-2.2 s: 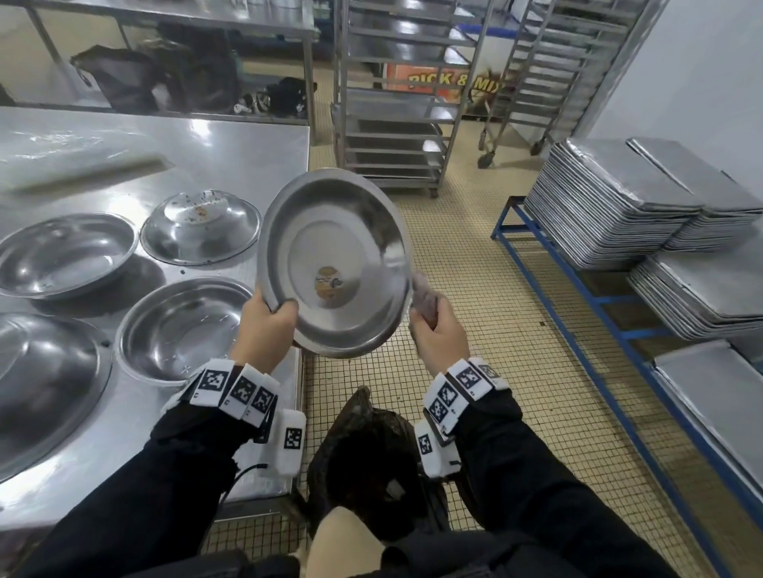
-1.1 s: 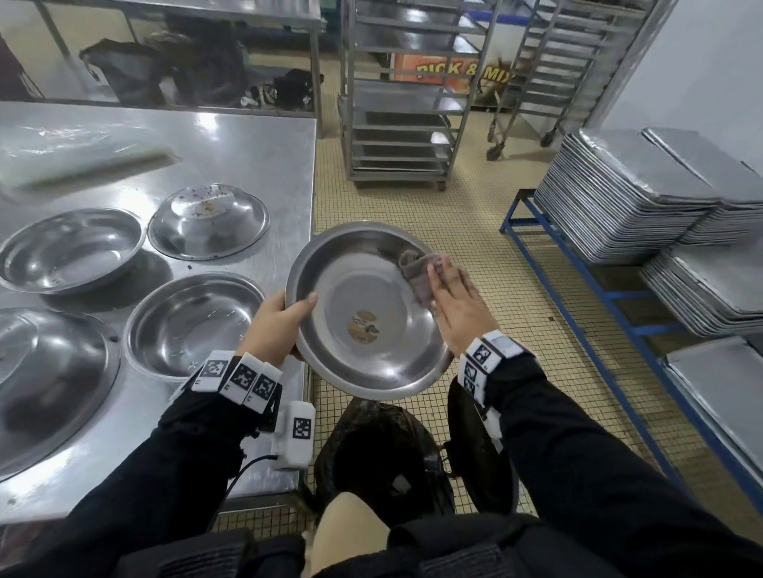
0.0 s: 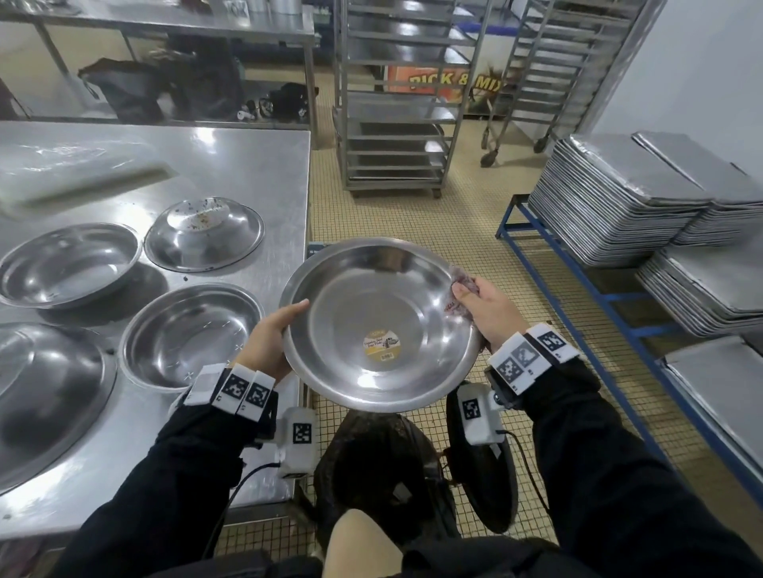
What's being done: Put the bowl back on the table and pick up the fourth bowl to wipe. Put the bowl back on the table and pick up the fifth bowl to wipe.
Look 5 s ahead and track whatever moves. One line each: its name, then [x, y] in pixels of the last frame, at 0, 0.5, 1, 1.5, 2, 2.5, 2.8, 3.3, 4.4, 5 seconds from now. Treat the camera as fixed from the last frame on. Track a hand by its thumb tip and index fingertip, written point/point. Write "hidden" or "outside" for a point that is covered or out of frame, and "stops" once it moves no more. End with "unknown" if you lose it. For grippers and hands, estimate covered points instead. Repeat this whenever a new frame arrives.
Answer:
steel bowl with yellow sticker: [381, 324] [382, 290] [382, 297] [381, 301] [387, 256] [380, 274] [382, 257] [371, 268] [214, 284] outside
small gray cloth: [461, 292] [464, 308] [472, 293] [471, 291] [464, 290] [472, 266] [457, 292] [466, 257] [326, 278] [68, 253]
left hand: [309, 299]/[332, 305] [327, 294]/[337, 296] [314, 287]/[336, 295] [290, 269]/[330, 274] [341, 288]/[361, 307] [319, 283]/[344, 296] [361, 307]/[365, 310] [304, 272]/[327, 279] [115, 300]/[153, 289] outside
right hand: [454, 285]/[449, 292] [459, 302]/[458, 303] [468, 289]/[462, 295] [465, 286]/[458, 295] [460, 282]/[460, 286] [465, 266]/[461, 272] [448, 286]/[454, 288] [459, 256]/[454, 266] [314, 275]/[316, 275] [33, 232]/[62, 239]

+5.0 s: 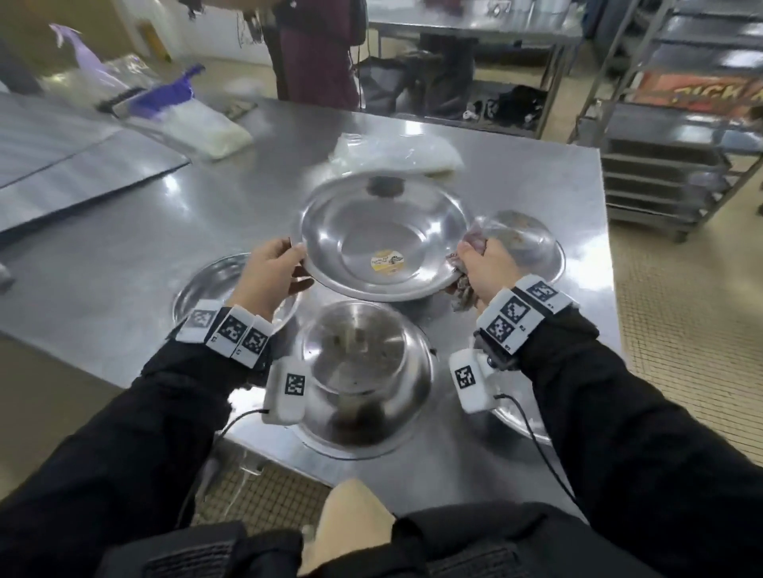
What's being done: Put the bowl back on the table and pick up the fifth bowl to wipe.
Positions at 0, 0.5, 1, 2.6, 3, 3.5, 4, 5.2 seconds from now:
steel bowl with yellow sticker: [384, 236] [316, 198] [311, 222] [314, 222] [314, 222] [314, 222] [314, 222] hidden
smaller steel bowl with sticker: [520, 248] [520, 248] [520, 248] [505, 245] [517, 240] [526, 225] [583, 227] outside
small gray cloth: [467, 262] [372, 184] [358, 204] [557, 237] [570, 233] [580, 214] [671, 219] outside
left hand: [304, 248]/[313, 253] [272, 227]/[270, 223] [273, 245]/[265, 244] [482, 229]/[459, 228] [510, 212]/[487, 231] [512, 198]/[497, 209] [567, 170]/[530, 209] outside/[712, 372]
right hand: [455, 238]/[460, 246] [363, 183]/[367, 189] [358, 209]/[358, 206] [552, 237]/[554, 249] [573, 227]/[574, 234] [584, 205]/[572, 218] [683, 218]/[670, 236] outside

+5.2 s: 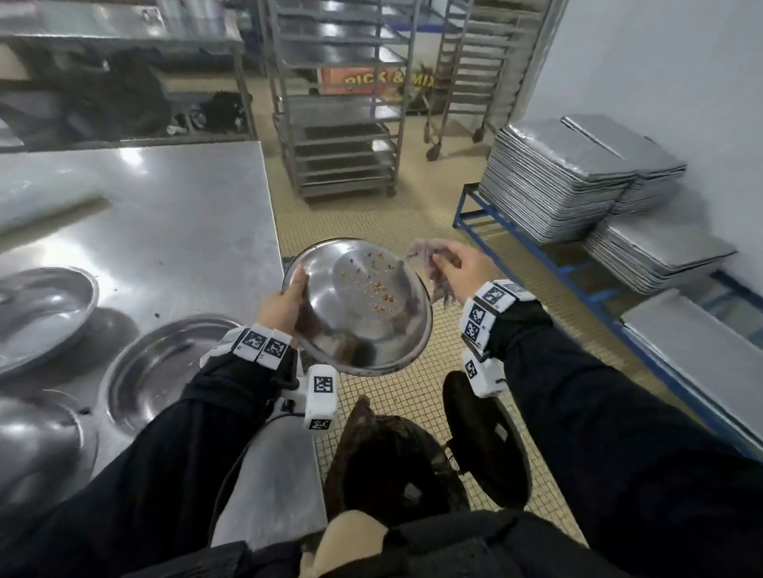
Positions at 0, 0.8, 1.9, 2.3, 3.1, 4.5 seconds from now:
smaller steel bowl with sticker: [358, 305] [343, 292] [364, 273] [355, 271] [365, 285] [374, 330]
small gray cloth: [429, 265] [404, 296] [373, 245] [403, 286] [417, 305] [426, 300]
left hand: [307, 258]/[314, 301] [288, 265]/[297, 278] [316, 260]/[333, 269] [305, 254]/[322, 258] [308, 262]/[327, 271] [334, 283]/[339, 305]
right hand: [439, 256]/[429, 245] [412, 303]/[398, 289] [366, 272]/[366, 242] [394, 295]/[400, 264] [414, 305]/[424, 280] [434, 289]/[432, 285]

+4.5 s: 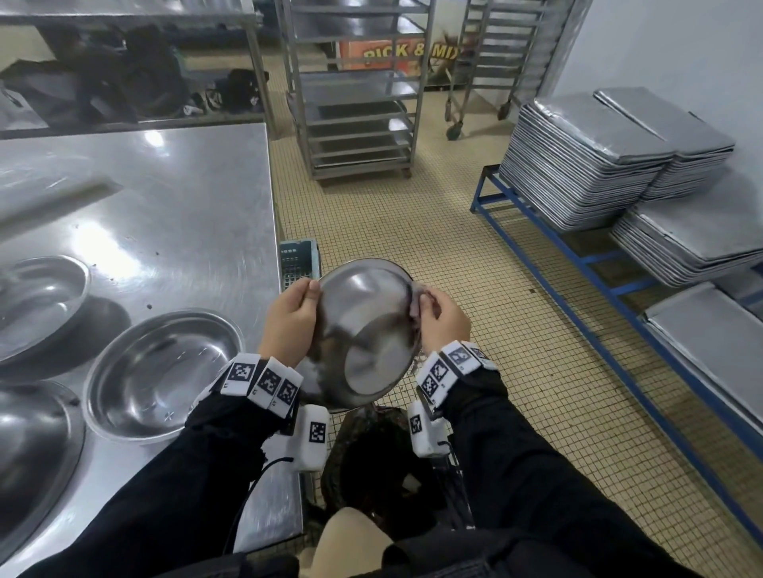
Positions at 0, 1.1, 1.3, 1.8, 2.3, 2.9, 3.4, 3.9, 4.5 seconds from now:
smaller steel bowl with sticker: [359, 334] [395, 356] [398, 360] [400, 338] [398, 332] [395, 340] [396, 355] [396, 335] [387, 329]
small gray cloth: [417, 301] [449, 307] [427, 305] [425, 277] [417, 272] [473, 305] [426, 284] [416, 274] [411, 262]
left hand: [316, 284]/[320, 307] [366, 304]/[367, 294] [381, 302]/[378, 313] [380, 276]/[373, 302] [365, 272]/[364, 298] [342, 285]/[346, 300] [377, 290]/[372, 301] [371, 272]/[363, 304] [361, 268]/[356, 303]
right hand: [426, 291]/[425, 285] [454, 303]/[448, 305] [434, 301]/[426, 298] [423, 294]/[429, 277] [408, 301]/[419, 273] [474, 302]/[464, 306] [432, 290]/[429, 289] [413, 287]/[418, 266] [392, 279]/[401, 261]

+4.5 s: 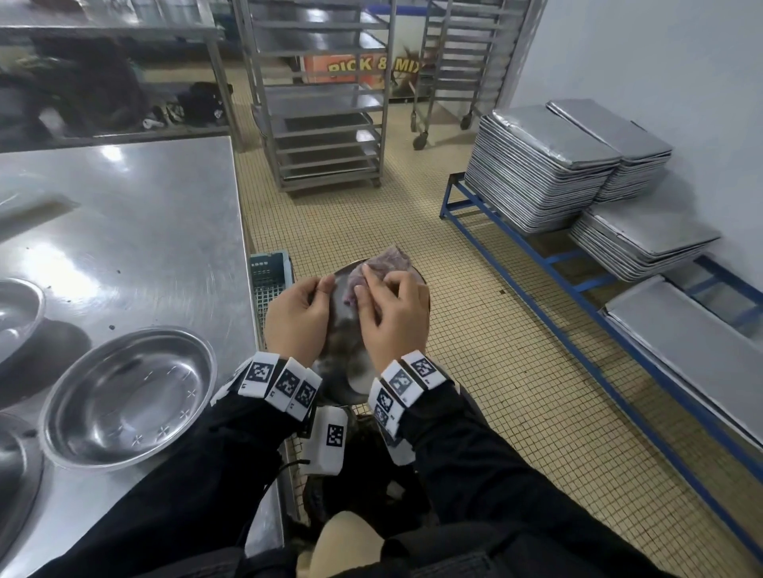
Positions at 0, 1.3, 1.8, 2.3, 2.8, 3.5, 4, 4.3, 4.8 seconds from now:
smaller steel bowl with sticker: [359, 334] [366, 373] [367, 368] [364, 360] [370, 336] [367, 344] [362, 341] [368, 356] [367, 366]
small gray cloth: [379, 267] [406, 311] [364, 295] [420, 317] [430, 299] [432, 304] [378, 297] [432, 310] [419, 313]
left hand: [330, 276]/[327, 310] [337, 309]/[341, 318] [336, 294]/[341, 314] [324, 293]/[327, 317] [327, 278]/[336, 303] [331, 301]/[342, 309] [348, 312]/[363, 308] [336, 308]/[352, 309] [329, 316]/[326, 297]
right hand: [362, 284]/[370, 267] [409, 311]/[399, 313] [364, 306]/[364, 296] [428, 309]/[425, 308] [430, 294]/[425, 291] [432, 301]/[426, 300] [368, 305]/[368, 286] [436, 304]/[428, 310] [421, 312]/[415, 316]

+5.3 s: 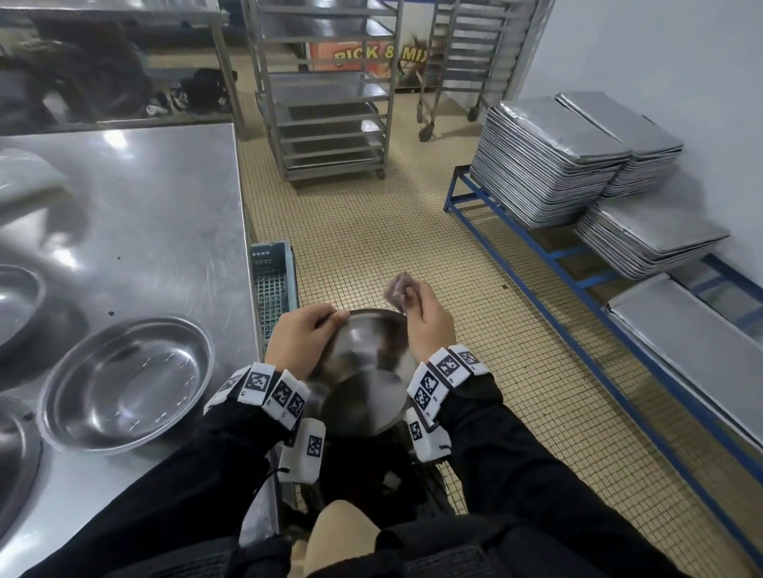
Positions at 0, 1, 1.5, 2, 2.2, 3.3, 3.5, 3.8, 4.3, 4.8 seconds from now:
smaller steel bowl with sticker: [364, 372] [370, 327] [372, 318] [386, 307] [376, 271] [361, 299] [353, 277] [335, 270] [339, 231] [347, 227]
small gray cloth: [401, 291] [409, 282] [444, 319] [431, 337] [428, 337] [361, 269] [333, 303] [357, 304] [349, 286] [354, 287]
left hand: [344, 310]/[339, 328] [325, 275]/[331, 303] [310, 266]/[317, 299] [330, 272]/[331, 295] [321, 272]/[304, 248] [308, 293]/[317, 286] [291, 280]/[295, 257] [275, 277]/[283, 278] [281, 250]/[284, 262] [293, 245]/[302, 245]
right hand: [408, 292]/[404, 293] [401, 292]/[403, 271] [452, 319]/[443, 323] [436, 307]/[433, 314] [436, 309]/[440, 298] [360, 289]/[354, 274] [345, 330]/[325, 317] [362, 303]/[349, 289] [356, 301]/[345, 290] [349, 304]/[343, 282]

